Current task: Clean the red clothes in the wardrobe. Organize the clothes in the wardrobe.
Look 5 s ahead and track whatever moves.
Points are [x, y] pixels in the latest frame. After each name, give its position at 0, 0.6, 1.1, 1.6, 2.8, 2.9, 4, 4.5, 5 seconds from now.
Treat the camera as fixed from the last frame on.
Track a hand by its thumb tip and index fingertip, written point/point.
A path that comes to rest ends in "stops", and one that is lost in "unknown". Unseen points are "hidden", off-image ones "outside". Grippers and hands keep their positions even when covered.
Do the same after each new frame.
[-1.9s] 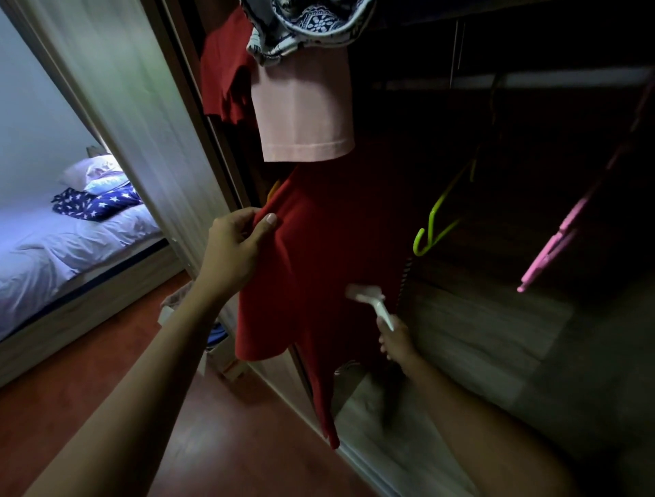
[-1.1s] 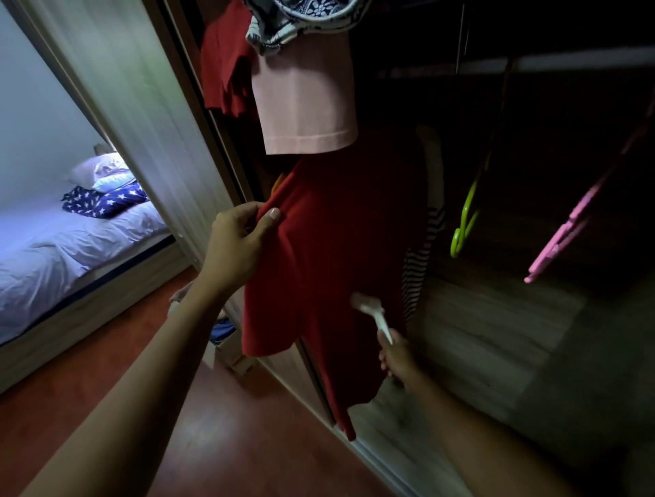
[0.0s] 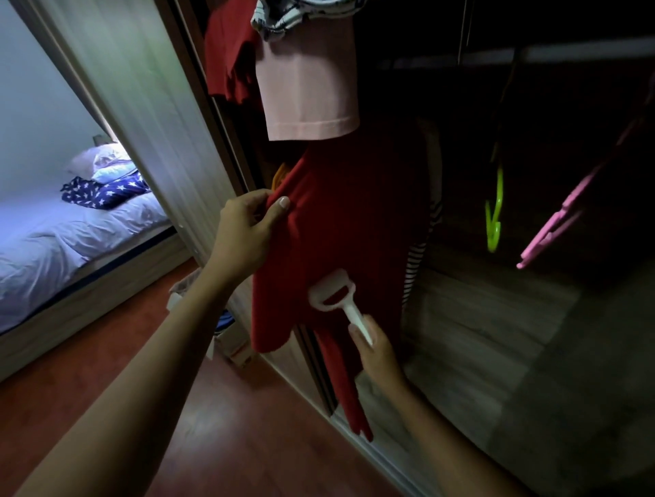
white lint roller: [341, 299] [351, 321] [381, 180] [364, 273] [329, 292] [327, 290] hidden hidden hidden
plain red T-shirt: [336, 251] [337, 252] [334, 251] [346, 254] [348, 242] [347, 243] hidden hidden hidden
left hand: [285, 199]/[292, 206] [282, 195]/[290, 204] [289, 202]/[295, 215] [299, 213]/[306, 220] [301, 224]/[308, 223] [300, 224]/[308, 223] outside unknown
right hand: [351, 326]/[349, 327] [359, 339]/[357, 337] [388, 215]/[383, 226] [370, 296]/[368, 302] [346, 318]/[344, 326] [348, 318]/[345, 325] unknown

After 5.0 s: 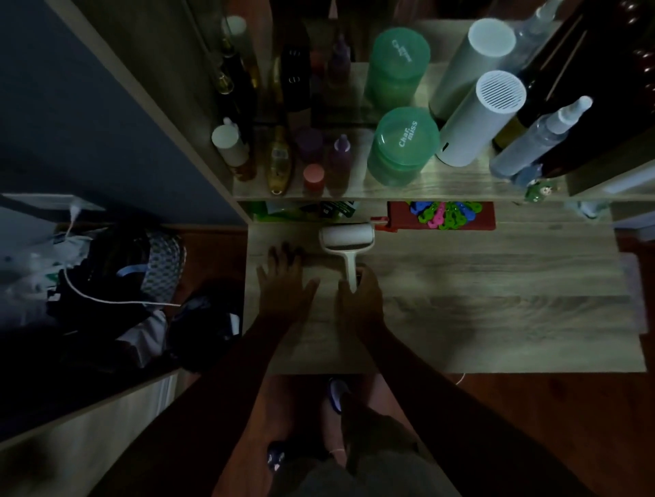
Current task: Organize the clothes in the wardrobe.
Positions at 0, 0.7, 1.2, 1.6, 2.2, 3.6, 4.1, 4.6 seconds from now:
white lint roller: [348, 248] [342, 257] [233, 482] hidden hidden hidden hidden hidden
left hand: [318, 278]/[299, 250] [295, 287]/[272, 263] outside unknown
right hand: [339, 280]/[352, 272] [334, 282]/[350, 271] outside unknown

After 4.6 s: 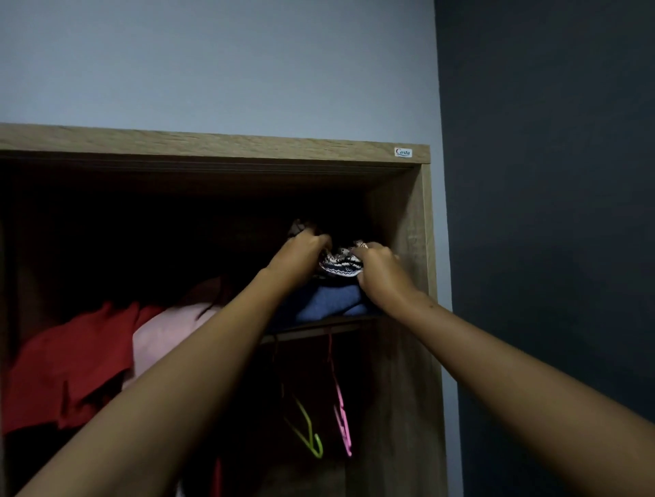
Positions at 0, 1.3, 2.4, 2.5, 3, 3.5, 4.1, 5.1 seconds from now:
black and white patterned garment: [340, 258] [310, 280] stops
pink polo shirt: [169, 333] [169, 333] [188, 377] [196, 363] [208, 379] [232, 413] [262, 369] [322, 401]
left hand: [316, 256]/[324, 248] [217, 314]/[193, 313] [155, 326]/[151, 326] [154, 326]/[149, 328] [150, 324]/[140, 330] [170, 314]/[174, 298] [178, 352]/[184, 293] [191, 344]/[194, 316]
right hand: [367, 267]/[350, 256] [264, 281]/[272, 279] [199, 290]/[226, 289] [217, 268]/[230, 272] [251, 253]/[244, 237] [237, 301]/[233, 318] [302, 234]/[285, 222] unknown

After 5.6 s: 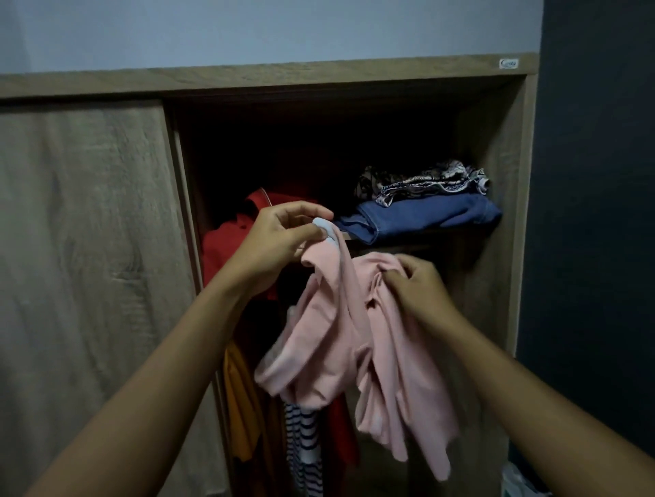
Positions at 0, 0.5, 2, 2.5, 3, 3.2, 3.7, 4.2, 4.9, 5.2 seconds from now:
pink polo shirt: [358, 343] [336, 391] [364, 414] [384, 403] [362, 398] [364, 394] [381, 394] [349, 419] [323, 400] [338, 394]
green plastic hanger: [381, 323] [381, 323] [381, 323] [381, 323] [381, 323] [381, 323] [381, 323] [381, 323] [381, 323] [371, 313]
left hand: [321, 235]/[332, 221] [314, 213]/[314, 200] [281, 302]/[278, 308] [343, 339]/[335, 337] [318, 343]/[309, 342] [304, 349]/[298, 339] [330, 310]/[326, 308] [304, 299]/[299, 321] [298, 304]/[295, 324] [305, 304]/[304, 322]
right hand: [386, 272]/[375, 261] [379, 260]/[362, 265] [349, 279]/[345, 282] [379, 262]/[363, 259] [393, 244]/[376, 238] [393, 235]/[378, 230] [382, 250]/[367, 242] [390, 316]/[391, 314] [370, 304]/[382, 303] [367, 307]/[377, 311]

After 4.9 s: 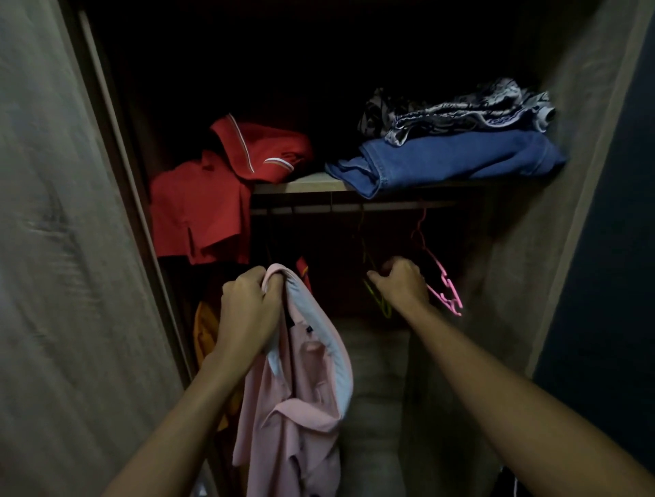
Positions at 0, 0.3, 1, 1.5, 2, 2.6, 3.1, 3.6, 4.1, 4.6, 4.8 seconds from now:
pink polo shirt: [295, 395] [314, 387] [318, 412] [336, 496] outside outside outside outside outside outside outside
green plastic hanger: [376, 287] [369, 283] [387, 275] [484, 396] outside [614, 429] outside outside outside outside outside
left hand: [272, 273]/[265, 299] [283, 272]/[279, 296] [293, 274]/[286, 303] [332, 303]/[330, 336] [403, 323]/[385, 367] [458, 377]/[501, 434] [289, 381]/[250, 437] [419, 400]/[378, 454] [499, 456]/outside outside outside
right hand: [370, 272]/[384, 271] [367, 274]/[378, 278] [391, 286]/[394, 303] [473, 427]/[479, 421] outside outside outside outside [649, 382]/[644, 383] outside/[638, 336] outside

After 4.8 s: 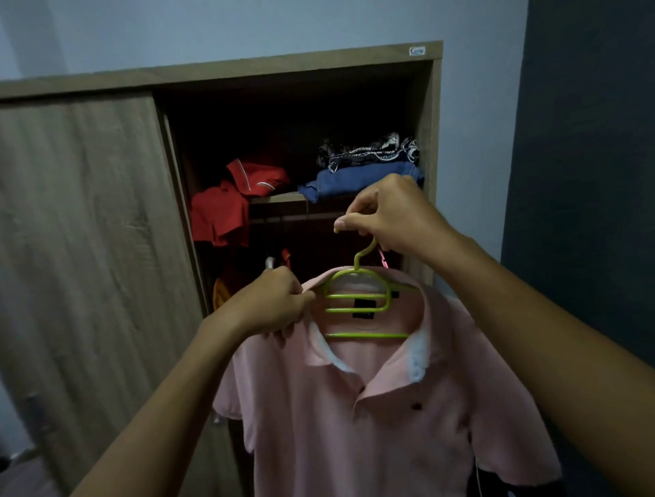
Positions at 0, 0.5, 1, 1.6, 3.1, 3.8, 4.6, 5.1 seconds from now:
plain red T-shirt: [287, 257] [287, 257] [287, 257] [287, 257] [291, 318] [294, 316] [274, 286] [274, 286]
pink polo shirt: [368, 405] [360, 402] [365, 407] [359, 399] [316, 304] [326, 300] [292, 265] [292, 265]
green plastic hanger: [359, 302] [353, 293] [351, 306] [339, 310] [318, 223] [322, 222] hidden hidden
red polo shirt with white trim: [230, 202] [230, 202] [230, 202] [230, 202] [230, 202] [230, 202] [230, 202] [243, 211]
left hand: [307, 292]/[296, 320] [316, 262]/[290, 307] [326, 275]/[315, 290] [314, 275]/[299, 290] [292, 274]/[281, 271] [293, 277]/[286, 272] [267, 174]/[246, 160] [246, 187]/[241, 187]
right hand: [334, 220]/[345, 222] [334, 206]/[345, 206] [339, 210]/[342, 203] [380, 291]/[414, 299] [325, 251]/[325, 261] [324, 248]/[323, 256] [282, 226]/[286, 227] [268, 202]/[273, 184]

